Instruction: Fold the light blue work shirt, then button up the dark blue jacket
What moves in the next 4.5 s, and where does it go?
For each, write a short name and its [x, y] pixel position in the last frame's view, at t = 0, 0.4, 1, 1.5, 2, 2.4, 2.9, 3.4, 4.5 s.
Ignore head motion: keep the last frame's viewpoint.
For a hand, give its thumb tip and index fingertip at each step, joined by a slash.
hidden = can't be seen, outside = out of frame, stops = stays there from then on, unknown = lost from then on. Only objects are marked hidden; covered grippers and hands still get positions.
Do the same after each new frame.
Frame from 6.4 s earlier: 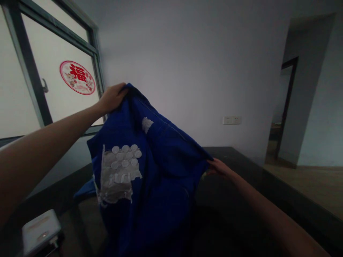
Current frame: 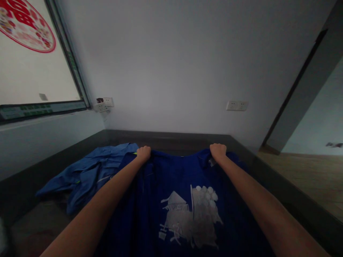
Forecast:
dark blue jacket with neon stripes: [182, 207] [183, 190] [183, 215] [191, 229] [197, 220] [196, 205] stops
left hand: [148, 153]/[149, 152] [149, 148]/[152, 146] [137, 167]/[141, 160] [121, 197]/[120, 193] [128, 188]/[130, 181] [134, 178]/[137, 172] [132, 179]/[137, 168] [116, 162]/[117, 160] [90, 202]/[90, 195]
right hand: [214, 148]/[212, 150] [208, 150]/[207, 146] [198, 182]/[194, 174] outside/[191, 222] [189, 199]/[187, 186] unknown

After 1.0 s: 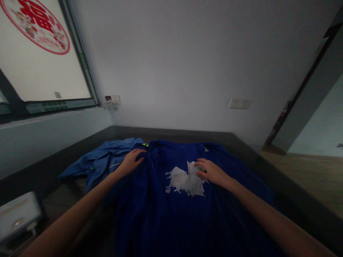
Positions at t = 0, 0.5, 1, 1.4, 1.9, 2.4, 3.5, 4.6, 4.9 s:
dark blue jacket with neon stripes: [182, 200] [190, 211] [195, 205] [195, 194] [196, 194] [197, 192] [197, 194] [198, 201] [199, 205]
left hand: [142, 158]/[146, 152] [129, 182]/[127, 179] [134, 176]/[136, 170] [140, 168]/[142, 163] [138, 168]/[142, 160] [124, 152]/[125, 151] [103, 184]/[102, 179] [184, 210]/[187, 212] [159, 205]/[168, 198]
right hand: [197, 172]/[194, 166] [192, 232]/[190, 205] [189, 187]/[188, 177] unknown

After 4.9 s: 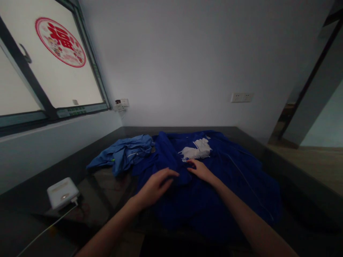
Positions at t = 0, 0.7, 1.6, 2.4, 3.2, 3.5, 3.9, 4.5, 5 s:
dark blue jacket with neon stripes: [203, 182] [203, 178] [207, 180] [207, 176] [208, 180] [206, 179] [204, 177] [202, 178] [195, 183]
left hand: [170, 178]/[177, 175] [142, 178]/[144, 171] [123, 109]/[128, 109] [152, 155]/[152, 152] [160, 157]/[162, 150] [152, 159]/[151, 154] [165, 198]/[166, 185] [147, 177]/[146, 174] [118, 222]/[131, 205]
right hand: [188, 168]/[185, 162] [227, 157]/[223, 157] [221, 168]/[213, 164] [221, 208]/[197, 190] [189, 206]/[180, 197] [186, 194]/[180, 187] [211, 205]/[195, 188] [221, 194]/[209, 179] [218, 222]/[200, 209]

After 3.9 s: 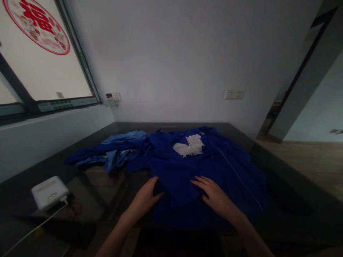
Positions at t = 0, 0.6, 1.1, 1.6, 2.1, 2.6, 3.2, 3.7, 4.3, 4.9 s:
dark blue jacket with neon stripes: [198, 171] [197, 172] [190, 178] [189, 180] [185, 182] [186, 181] [189, 180] [191, 184] [174, 185] [176, 187]
left hand: [161, 193]/[162, 180] [142, 173]/[142, 170] [112, 219]/[126, 202] [107, 215]/[116, 199] [93, 228]/[109, 211] [169, 160]/[175, 157] [176, 157]/[177, 153] [176, 157]/[177, 153] [171, 151]/[174, 149] [178, 159]/[179, 152]
right hand: [205, 197]/[190, 182] [214, 186]/[203, 173] [211, 212]/[195, 201] [204, 221]/[189, 215] [217, 198]/[208, 197] [248, 154]/[248, 152] [234, 150]/[233, 145] [249, 144]/[250, 138] [189, 185]/[170, 179] [210, 180]/[211, 183]

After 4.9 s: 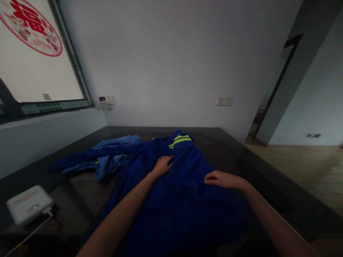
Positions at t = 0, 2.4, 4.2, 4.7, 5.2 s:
left hand: [173, 163]/[174, 156] [151, 158]/[153, 152] [174, 168]/[175, 161] stops
right hand: [205, 183]/[205, 186] [187, 144]/[188, 142] [210, 138]/[211, 137] [222, 125]/[221, 125] [217, 136]/[215, 130]

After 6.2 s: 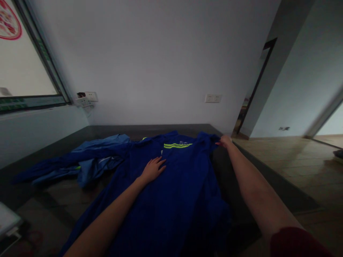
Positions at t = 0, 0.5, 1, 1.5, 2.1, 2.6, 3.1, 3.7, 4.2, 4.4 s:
dark blue jacket with neon stripes: [162, 191] [163, 192] [164, 189] [164, 190] [167, 192] [168, 199] [165, 198] [164, 192] [165, 195] [164, 192]
left hand: [166, 167]/[166, 161] [166, 167]/[166, 161] [162, 166]/[163, 161] [117, 190]/[113, 186] [110, 208]/[108, 213] unknown

